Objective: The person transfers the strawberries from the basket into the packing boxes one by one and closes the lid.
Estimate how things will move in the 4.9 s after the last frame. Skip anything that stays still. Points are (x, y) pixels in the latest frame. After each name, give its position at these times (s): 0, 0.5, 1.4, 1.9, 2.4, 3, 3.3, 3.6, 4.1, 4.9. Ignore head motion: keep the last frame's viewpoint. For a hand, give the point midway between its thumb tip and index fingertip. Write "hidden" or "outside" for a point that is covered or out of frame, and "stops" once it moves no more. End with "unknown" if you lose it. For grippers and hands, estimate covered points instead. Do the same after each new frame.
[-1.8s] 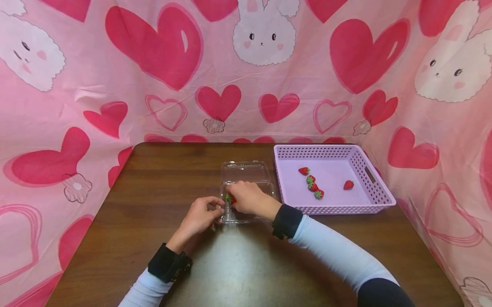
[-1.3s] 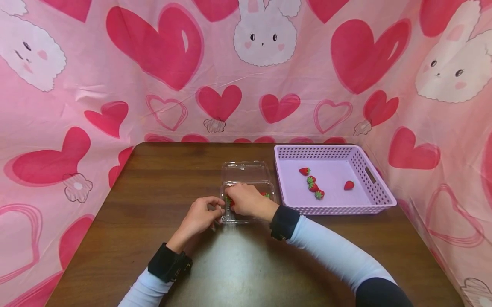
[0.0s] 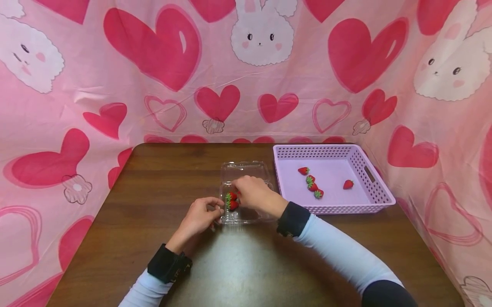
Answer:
right hand: (236, 196) (246, 191) (262, 185) (269, 182) (280, 179) (289, 178) (296, 179) (302, 180) (310, 185) (317, 190)

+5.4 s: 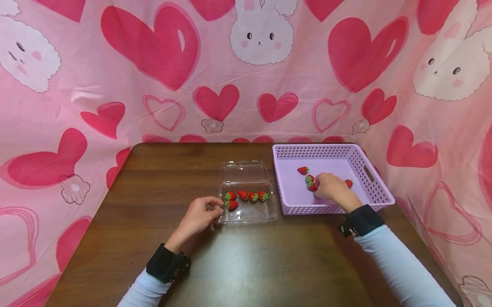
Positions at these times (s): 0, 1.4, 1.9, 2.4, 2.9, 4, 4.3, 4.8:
red strawberry: hidden hidden hidden (315, 182) (312, 184) (304, 182) (302, 181) (297, 180)
right hand: (319, 193) (319, 197) (320, 195) (316, 192) (311, 189) (304, 184) (302, 184) (297, 184)

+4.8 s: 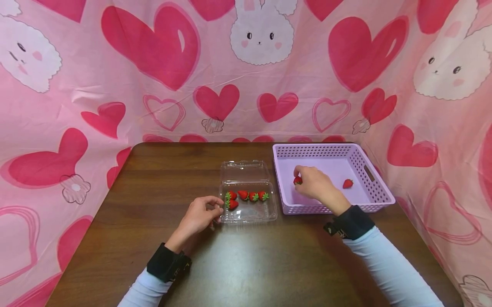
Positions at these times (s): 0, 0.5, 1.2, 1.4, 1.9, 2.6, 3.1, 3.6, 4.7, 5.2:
red strawberry: (298, 180) (295, 178) (288, 178) (286, 177) (281, 177) (273, 180) (267, 184) (264, 187) (251, 195) (244, 199)
right hand: (297, 184) (293, 181) (287, 180) (285, 179) (279, 180) (270, 184) (264, 189) (261, 192) (247, 199) (242, 204)

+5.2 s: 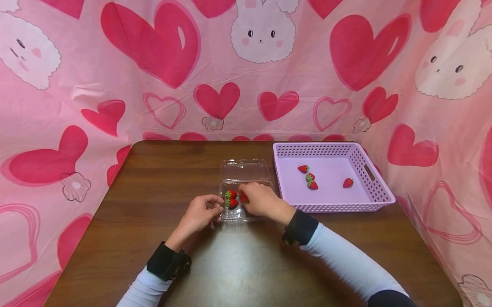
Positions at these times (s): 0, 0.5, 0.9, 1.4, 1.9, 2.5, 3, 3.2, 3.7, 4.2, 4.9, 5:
right hand: (242, 202) (240, 206) (240, 207) (240, 204) (241, 204) (244, 199) (247, 196) (249, 194) (256, 191) (261, 189) (270, 185) (272, 185)

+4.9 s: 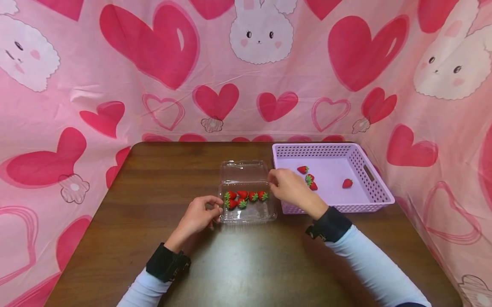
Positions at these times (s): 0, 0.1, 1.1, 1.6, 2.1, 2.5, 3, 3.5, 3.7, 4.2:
right hand: (269, 186) (271, 186) (286, 182) (292, 182) (299, 183) (304, 184) (308, 185) (312, 188) stops

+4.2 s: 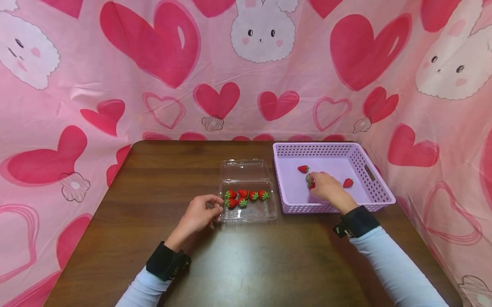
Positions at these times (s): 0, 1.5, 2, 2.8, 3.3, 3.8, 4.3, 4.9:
red strawberry: (311, 184) (310, 185) (310, 186) (309, 184) (306, 183) (301, 181) (297, 180) (292, 179)
right hand: (313, 190) (312, 192) (311, 192) (308, 188) (305, 185) (301, 183) (297, 182) (292, 182)

